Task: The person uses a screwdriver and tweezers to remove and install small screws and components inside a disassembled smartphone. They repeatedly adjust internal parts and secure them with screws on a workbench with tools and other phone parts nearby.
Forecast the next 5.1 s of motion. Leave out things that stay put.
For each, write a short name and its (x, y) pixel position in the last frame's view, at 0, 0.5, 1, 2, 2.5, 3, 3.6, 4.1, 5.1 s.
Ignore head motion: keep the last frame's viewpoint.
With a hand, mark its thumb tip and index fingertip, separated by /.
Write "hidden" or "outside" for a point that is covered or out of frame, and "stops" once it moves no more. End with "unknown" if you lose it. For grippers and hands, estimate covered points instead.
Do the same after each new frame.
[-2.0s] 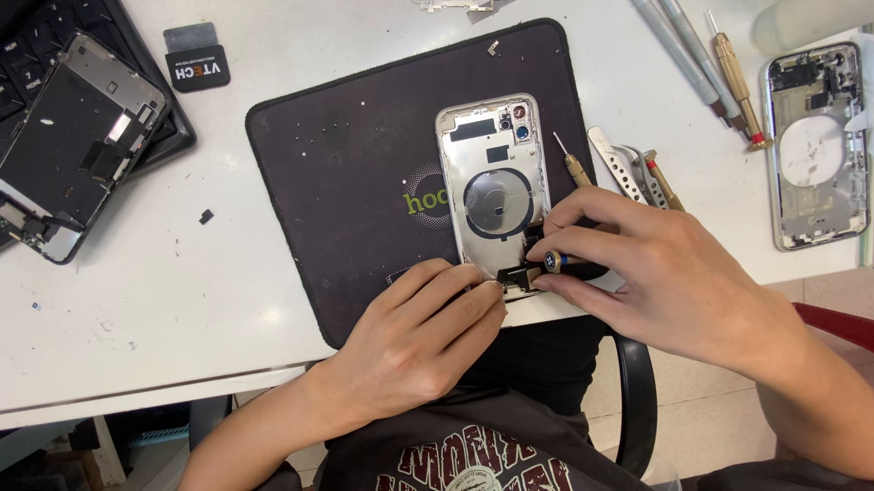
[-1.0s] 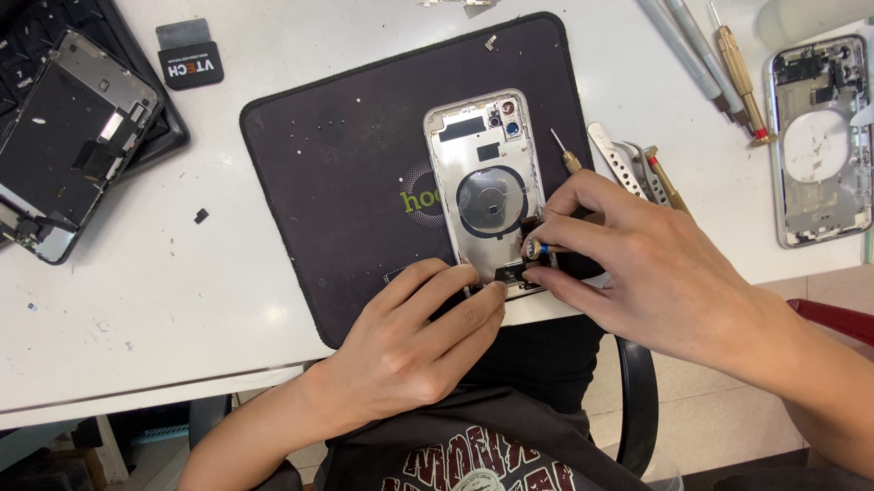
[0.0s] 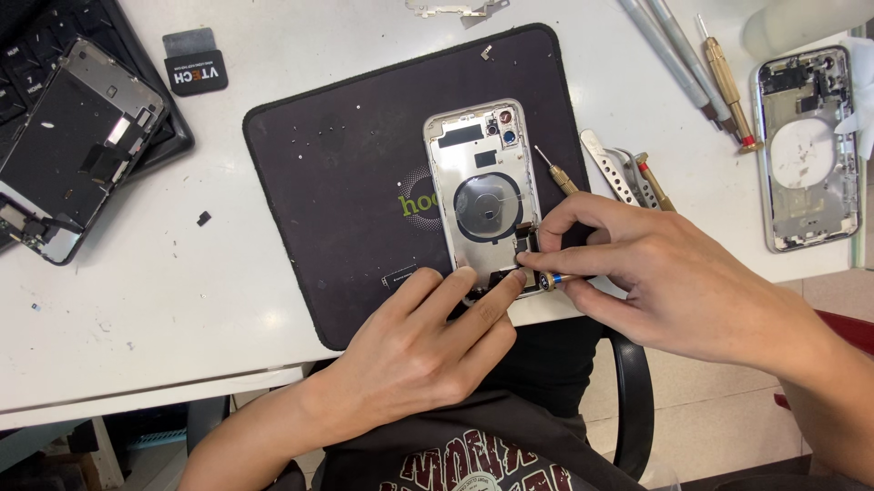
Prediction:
gold precision screwdriver with blue band: (557, 280) (561, 280) (712, 303) (606, 293) (602, 294) (597, 317) (567, 300) (551, 305) (502, 305)
silver phone housing with charging coil: (485, 202) (488, 201) (488, 198) (482, 198) (481, 199) (474, 200) (472, 199) (472, 201) (467, 207)
left hand: (486, 330)/(476, 321) (491, 324)/(483, 315) (495, 312)/(495, 293) (505, 320)/(499, 298) (510, 316)/(497, 296) (501, 318)/(505, 275) (495, 320)/(501, 275) stops
right hand: (572, 285)/(528, 267) (581, 288)/(531, 269) (783, 286)/(678, 272) (574, 289)/(676, 228) (566, 293)/(667, 234) (556, 304)/(637, 252) (527, 290)/(564, 248) (521, 312)/(567, 284) (525, 314)/(508, 299)

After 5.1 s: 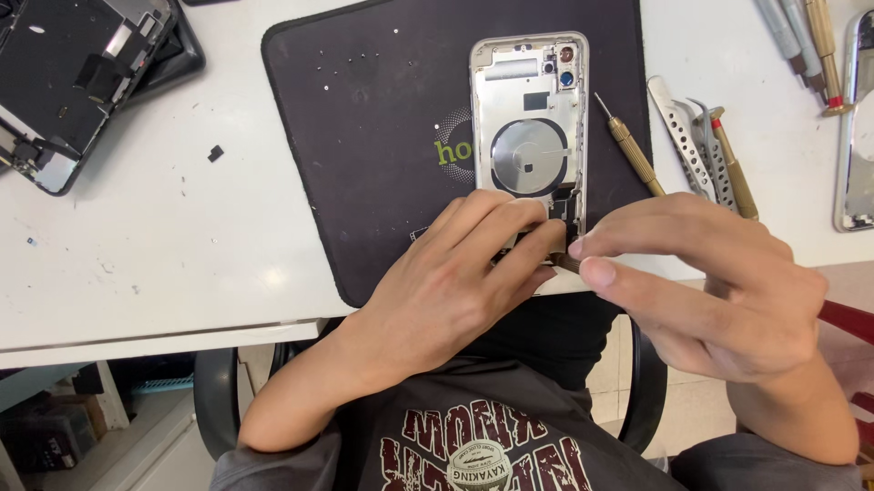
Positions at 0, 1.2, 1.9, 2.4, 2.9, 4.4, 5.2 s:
gold precision screwdriver with blue band: (569, 263) (560, 264) (575, 276) (568, 268) (570, 272) (562, 267) (642, 290)
right hand: (591, 275)/(583, 255) (589, 278)/(593, 256) (576, 296)/(578, 278) (586, 291)/(587, 269) (586, 314)/(567, 279) (563, 303)/(552, 279) (567, 297)/(563, 278)

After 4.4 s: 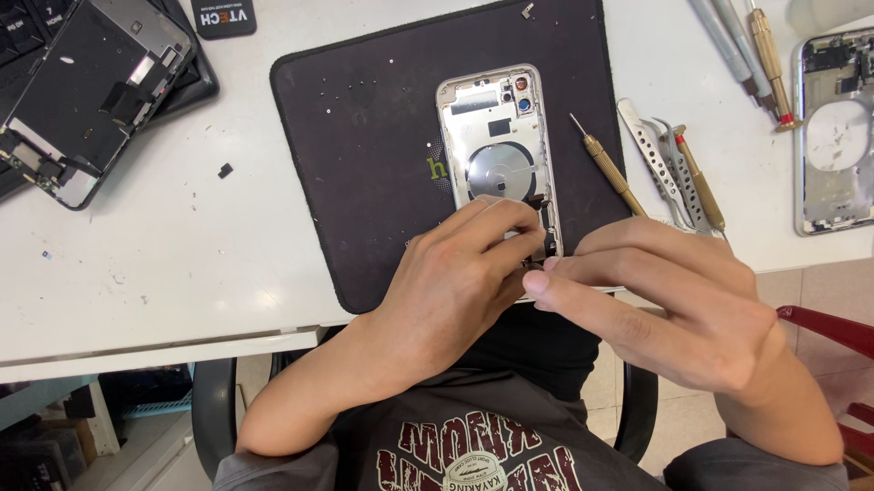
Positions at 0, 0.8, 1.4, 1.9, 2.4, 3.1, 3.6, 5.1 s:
gold precision screwdriver with blue band: (535, 266) (605, 283) (667, 298) (513, 141) (527, 143) (523, 192) (518, 199) (623, 252)
left hand: (531, 288)/(535, 247) (530, 293)/(538, 245) (525, 292)/(537, 244) (388, 259)/(380, 246) (399, 237)/(384, 216) (445, 248)/(431, 237) (451, 251)/(430, 246) (534, 286)/(556, 251)
right hand: (539, 300)/(527, 276) (542, 295)/(535, 274) (611, 287)/(680, 217) (503, 141)/(530, 74) (515, 142)/(539, 75) (528, 183)/(548, 105) (523, 189)/(537, 115) (610, 258)/(673, 237)

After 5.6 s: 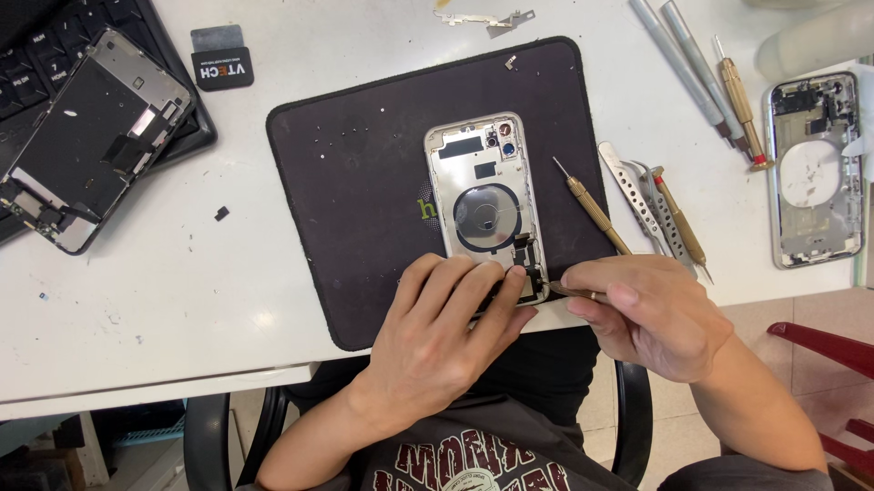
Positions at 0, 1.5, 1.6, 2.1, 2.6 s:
gold precision screwdriver with blue band: (582, 293) (546, 301) (557, 298) stops
left hand: (528, 319)/(517, 275) (519, 314)/(503, 291) (520, 314)/(502, 291) (516, 308)/(503, 285) (520, 310)/(508, 286)
right hand: (570, 299)/(607, 275) (564, 326)/(566, 306) (551, 314)/(562, 293) (564, 311)/(575, 300) (557, 308)/(572, 291)

